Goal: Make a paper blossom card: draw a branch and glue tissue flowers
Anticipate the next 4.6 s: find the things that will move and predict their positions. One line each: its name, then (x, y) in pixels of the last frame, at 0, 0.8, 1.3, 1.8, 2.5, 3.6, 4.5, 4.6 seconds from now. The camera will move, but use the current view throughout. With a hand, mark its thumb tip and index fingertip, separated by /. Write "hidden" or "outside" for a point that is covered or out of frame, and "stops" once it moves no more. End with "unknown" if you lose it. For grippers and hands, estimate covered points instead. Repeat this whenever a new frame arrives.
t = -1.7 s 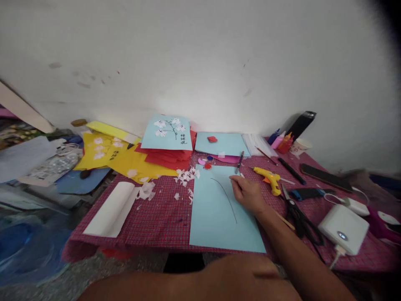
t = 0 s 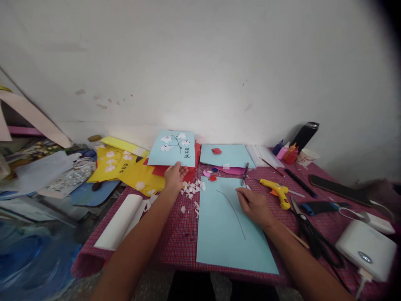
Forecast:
black marker with white end: hidden hidden (252, 201) (252, 201) (256, 191) (251, 225) (248, 216) (238, 219)
left hand: (180, 161)/(179, 164) (187, 171)/(183, 184) (184, 174)/(182, 169) (190, 176)/(187, 171) (191, 178)/(190, 172) (194, 179)/(193, 175) stops
right hand: (240, 195)/(235, 192) (250, 188)/(246, 182) (256, 198)/(254, 197) (270, 210)/(269, 207) (260, 197)/(259, 192) (265, 242)/(256, 228) (255, 229)/(248, 216) (248, 232)/(241, 218)

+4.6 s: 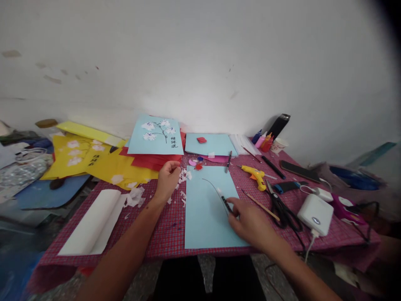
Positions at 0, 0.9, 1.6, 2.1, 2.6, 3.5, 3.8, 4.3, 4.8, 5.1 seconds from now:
black marker with white end: (226, 203) (219, 217) (233, 178) (257, 190) (255, 189) (241, 185) (217, 188) (218, 170) (217, 187) (220, 175)
black marker cap: hidden hidden hidden hidden hidden hidden (230, 197) (227, 164) (199, 180) (204, 182)
left hand: (180, 169)/(179, 165) (181, 169)/(180, 165) (181, 169)/(180, 165) (182, 170)/(182, 166) (183, 169)/(183, 167) (190, 173)/(191, 170) (198, 182)/(204, 175) (203, 185)/(204, 183) (198, 182)/(202, 178) (203, 186)/(205, 187)
right hand: (233, 214)/(226, 202) (226, 228)/(218, 216) (237, 186)/(233, 183) (254, 193)/(256, 194) (257, 201)/(255, 201) (239, 181)/(234, 171) (210, 182)/(204, 182) (214, 172)/(208, 174) (211, 181)/(203, 177) (211, 178)/(207, 181)

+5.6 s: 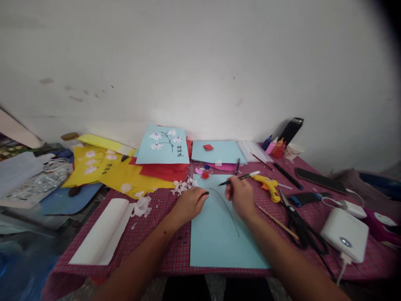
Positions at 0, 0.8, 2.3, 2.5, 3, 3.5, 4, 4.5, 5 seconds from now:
black marker with white end: (239, 178) (238, 192) (236, 191) (236, 192) (235, 192) (237, 192) (240, 193) (234, 195) (240, 201)
right hand: (233, 177)/(229, 185) (229, 191)/(226, 189) (229, 192)/(227, 191) (228, 192)/(225, 191) (228, 192)/(225, 189) (229, 193)/(227, 193) (231, 193)/(230, 196) (228, 195)/(225, 193) (232, 200)/(229, 198)

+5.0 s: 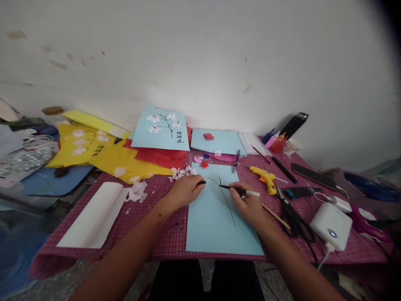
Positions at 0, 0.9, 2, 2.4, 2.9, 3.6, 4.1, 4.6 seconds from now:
black marker with white end: (240, 191) (238, 193) (234, 188) (230, 182) (236, 183) (242, 182) (234, 184) (227, 189)
black marker cap: (202, 182) (202, 183) (201, 180) (195, 173) (195, 174) stops
left hand: (204, 186)/(204, 184) (204, 186)/(204, 184) (202, 182)/(203, 181) (196, 176)/(196, 175) (196, 176)/(197, 175) (198, 178)/(199, 177) stops
right hand: (231, 190)/(229, 188) (232, 194)/(230, 195) (227, 190)/(225, 187) (225, 184)/(222, 181) (232, 182)/(229, 179) (236, 179)/(237, 181) (228, 183)/(226, 185) (222, 190)/(218, 186)

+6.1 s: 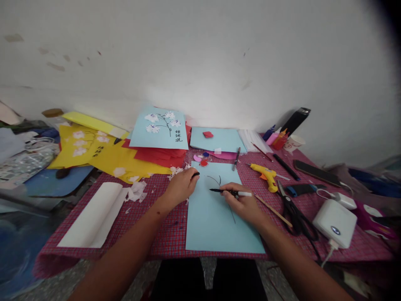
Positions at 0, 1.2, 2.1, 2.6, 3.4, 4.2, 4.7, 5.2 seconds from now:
black marker with white end: (231, 192) (224, 190) (244, 195) (235, 200) (231, 203) (243, 199) (248, 200) (239, 173)
right hand: (225, 191)/(221, 190) (220, 191)/(215, 188) (236, 194)/(233, 193) (229, 201)/(224, 199) (225, 204)/(220, 202) (237, 200)/(234, 202) (242, 200)/(240, 204) (233, 175)/(231, 172)

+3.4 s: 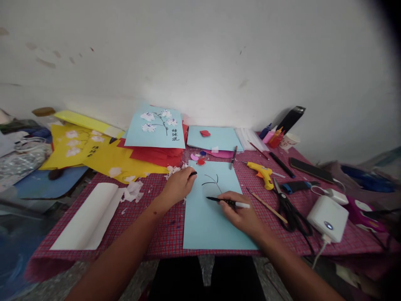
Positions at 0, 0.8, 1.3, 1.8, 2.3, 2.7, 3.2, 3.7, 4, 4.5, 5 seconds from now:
black marker with white end: (228, 201) (240, 198) (245, 198) (236, 172) (236, 173) (232, 174) (230, 171) (222, 176) (222, 176) (227, 178) (233, 181)
right hand: (222, 202)/(217, 200) (234, 198)/(230, 200) (239, 198)/(237, 202) (229, 173)/(227, 170) (229, 172)/(228, 171) (226, 174)/(223, 171) (223, 171)/(221, 171) (217, 176)/(214, 174) (216, 177)/(213, 175) (222, 178)/(219, 177) (227, 182)/(224, 182)

